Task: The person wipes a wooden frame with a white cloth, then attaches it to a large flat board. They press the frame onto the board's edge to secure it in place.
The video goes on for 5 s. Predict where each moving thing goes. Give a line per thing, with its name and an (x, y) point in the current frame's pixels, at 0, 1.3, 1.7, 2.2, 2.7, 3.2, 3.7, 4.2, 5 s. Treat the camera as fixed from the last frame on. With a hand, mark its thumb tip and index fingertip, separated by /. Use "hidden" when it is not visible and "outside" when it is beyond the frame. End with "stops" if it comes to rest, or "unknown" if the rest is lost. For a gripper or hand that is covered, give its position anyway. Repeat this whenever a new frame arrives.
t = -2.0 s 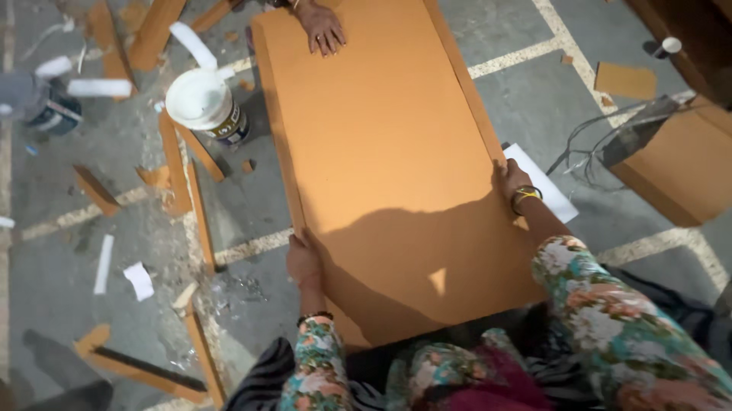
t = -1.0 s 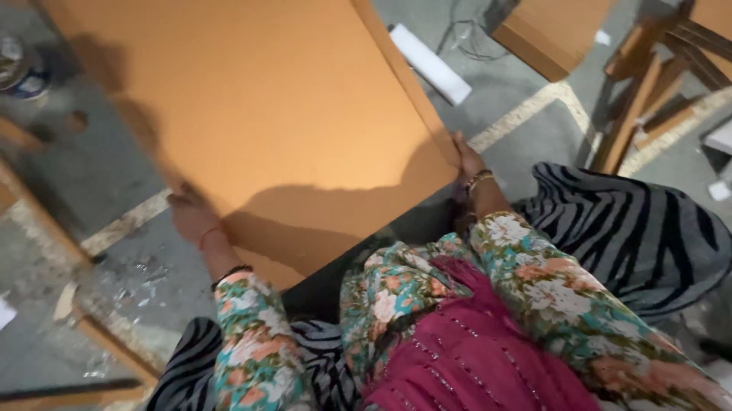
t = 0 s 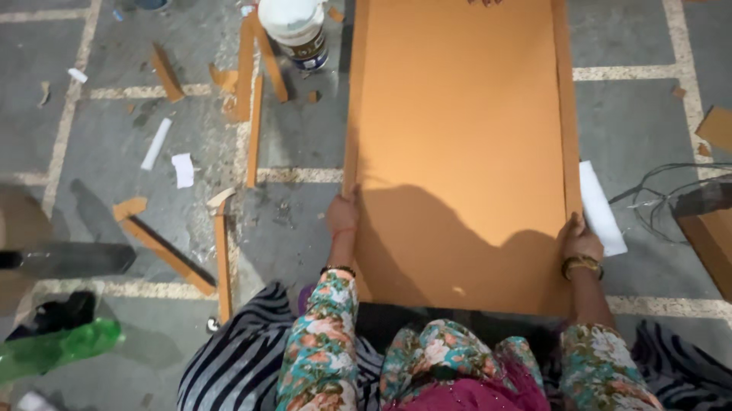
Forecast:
large flat brown board with edge strips: (461, 131) (450, 133) (444, 117) (446, 109) (445, 121) (458, 117) (444, 109) (435, 88) (479, 138)
left hand: (358, 186)/(346, 204) (348, 162)/(338, 184) (353, 137)/(339, 163) (356, 140)/(344, 162) (353, 151)/(343, 163) (357, 132)/(351, 146) (348, 112)/(340, 133) (342, 114)/(335, 138) (363, 174)/(352, 185)
right hand: (577, 214)/(577, 228) (570, 194)/(576, 206) (570, 156)/(573, 173) (564, 150)/(565, 168) (559, 164)/(569, 170) (572, 149)/(581, 157) (570, 119)/(574, 121) (562, 85)/(576, 84) (579, 168)/(597, 160)

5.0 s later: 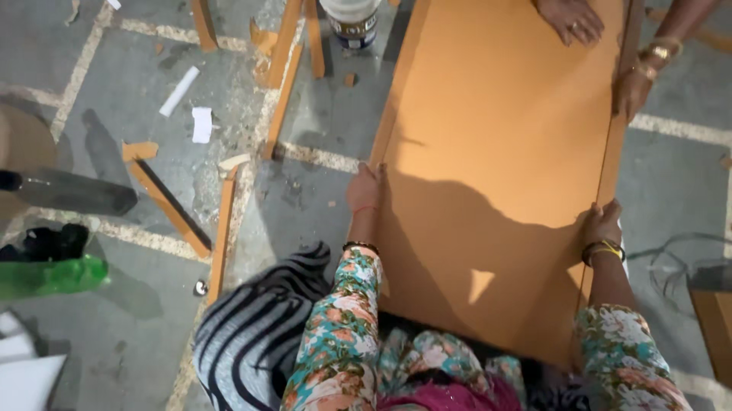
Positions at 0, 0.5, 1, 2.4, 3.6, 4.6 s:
large flat brown board with edge strips: (503, 154) (491, 150) (495, 148) (480, 126) (468, 135) (482, 158)
left hand: (382, 164)/(369, 174) (381, 182)/(370, 177) (379, 185)/(371, 183) (379, 128)/(363, 153) (377, 152)/(359, 166) (371, 192)/(349, 215)
right hand: (593, 205)/(612, 201) (584, 238)/(601, 225) (583, 253)/(595, 244) (607, 177)/(614, 175) (582, 221)/(590, 219) (588, 268)/(578, 286)

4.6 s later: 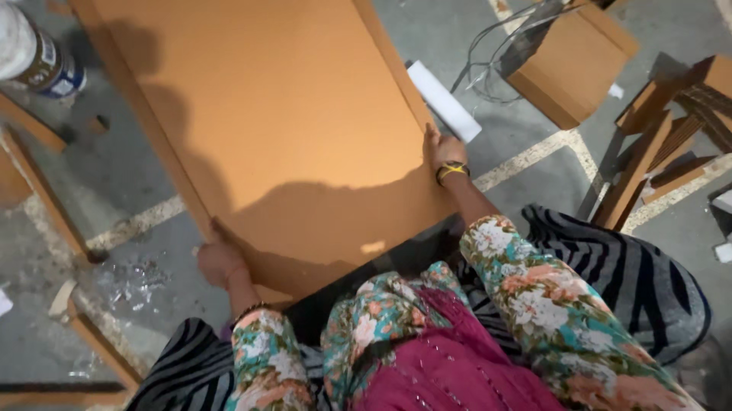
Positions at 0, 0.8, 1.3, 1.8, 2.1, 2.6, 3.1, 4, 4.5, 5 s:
large flat brown board with edge strips: (280, 108) (286, 118) (258, 113) (259, 99) (264, 105) (278, 117) (274, 115) (255, 100) (259, 112) (280, 122)
left hand: (215, 218)/(220, 250) (199, 215)/(203, 228) (161, 200)/(181, 213) (167, 199)/(180, 215) (173, 199)/(183, 216) (190, 197)/(197, 213) (212, 222)/(221, 248) (183, 198)/(187, 219) (174, 218)/(186, 235) (196, 215)/(201, 227)
right hand: (431, 127)/(438, 144) (425, 122)/(429, 117) (412, 104)/(419, 89) (369, 34)/(377, 23) (357, 14)/(369, 12) (408, 107)/(419, 101) (423, 127)/(430, 135) (404, 91)/(413, 95) (405, 93)/(411, 100) (412, 115)/(418, 125)

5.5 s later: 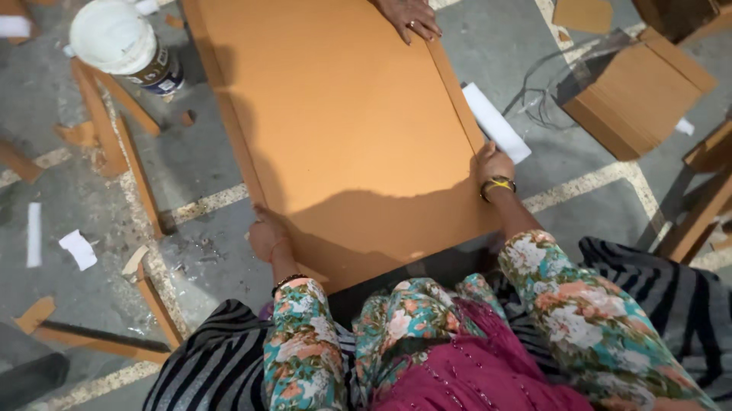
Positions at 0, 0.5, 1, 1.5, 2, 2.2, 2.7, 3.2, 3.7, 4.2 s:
large flat brown board with edge strips: (337, 114) (335, 102) (323, 93) (328, 87) (338, 102) (342, 91) (324, 107) (330, 107) (321, 93) (306, 78)
left hand: (256, 204)/(268, 229) (257, 200)/(265, 219) (229, 178)/(246, 193) (227, 154)/(245, 174) (235, 156)/(243, 168) (238, 161)/(242, 176) (250, 205)/(255, 229) (250, 199)/(254, 220) (228, 170)/(237, 196) (209, 141)/(217, 167)
right hand: (488, 141)/(485, 160) (483, 138)/(485, 142) (461, 97)/(466, 103) (456, 69)/(457, 90) (456, 67)/(460, 85) (460, 93)/(466, 100) (459, 129)/(464, 139) (461, 134)/(468, 143) (456, 86)/(457, 99) (440, 54)/(444, 66)

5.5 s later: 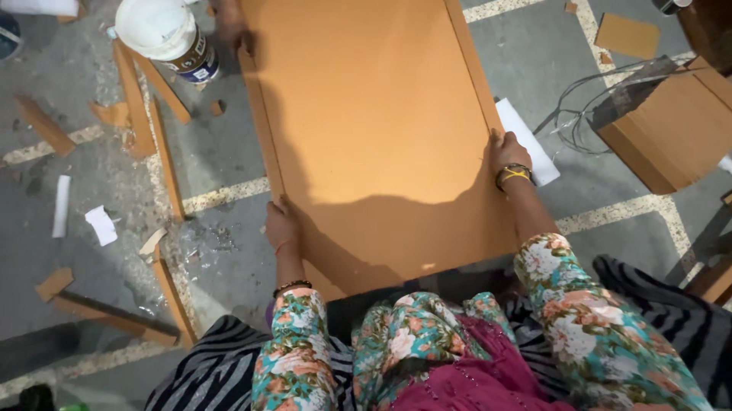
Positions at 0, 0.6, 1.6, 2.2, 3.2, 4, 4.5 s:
large flat brown board with edge strips: (372, 108) (370, 112) (372, 124) (363, 97) (360, 113) (338, 82) (338, 90)
left hand: (282, 198)/(280, 208) (279, 198)/(278, 218) (291, 229)/(279, 223) (324, 236)/(286, 219) (283, 194)/(272, 190) (249, 169)/(254, 179) (246, 173)/(250, 184)
right hand: (494, 131)/(504, 145) (509, 139)/(510, 159) (509, 179)/(513, 171) (515, 183)/(529, 159) (517, 152)/(517, 160) (483, 69)/(490, 55) (465, 47)/(472, 31)

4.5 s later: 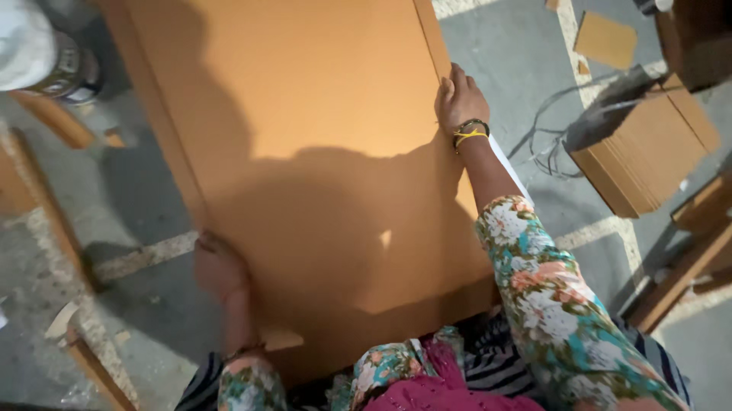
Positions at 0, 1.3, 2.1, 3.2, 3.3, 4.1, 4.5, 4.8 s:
large flat brown board with edge strips: (309, 131) (330, 157) (370, 191) (294, 159) (294, 157) (304, 153) (317, 168) (338, 189)
left hand: (205, 232)/(211, 239) (229, 250)/(233, 270) (265, 244)/(267, 245) (167, 222)/(182, 232) (167, 213)/(182, 227) (188, 189)/(196, 212) (210, 234)/(213, 252) (233, 273)/(234, 285)
right hand: (448, 82)/(454, 63) (479, 182)/(478, 191) (437, 188)/(441, 183) (445, 107)/(452, 106) (435, 97)/(443, 95) (412, 60)/(425, 57) (449, 141)/(463, 130) (476, 200)/(485, 193)

